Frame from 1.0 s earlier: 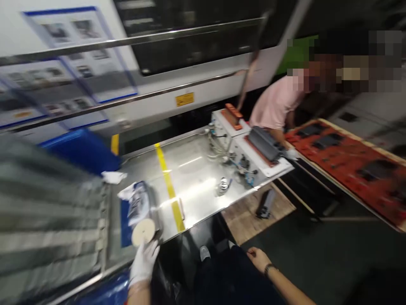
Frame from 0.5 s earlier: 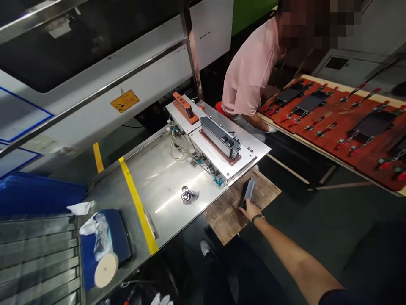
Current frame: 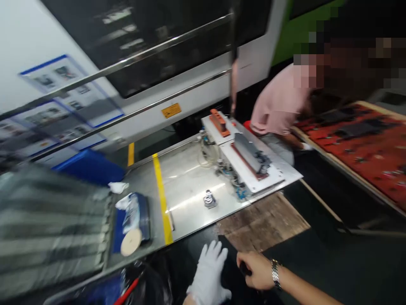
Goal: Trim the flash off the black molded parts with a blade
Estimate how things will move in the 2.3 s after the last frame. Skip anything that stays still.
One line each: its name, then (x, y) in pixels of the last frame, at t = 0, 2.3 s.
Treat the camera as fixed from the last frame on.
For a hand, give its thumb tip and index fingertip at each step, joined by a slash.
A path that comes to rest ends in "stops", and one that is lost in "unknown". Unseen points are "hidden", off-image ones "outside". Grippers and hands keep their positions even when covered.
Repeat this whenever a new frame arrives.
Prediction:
black molded plastic part: (245, 269) outside
thin metal trimming blade: (172, 220) (160, 258)
left hand: (229, 303)/(228, 254) (118, 286)/(119, 274)
right hand: (242, 282)/(238, 272) (168, 265)/(166, 266)

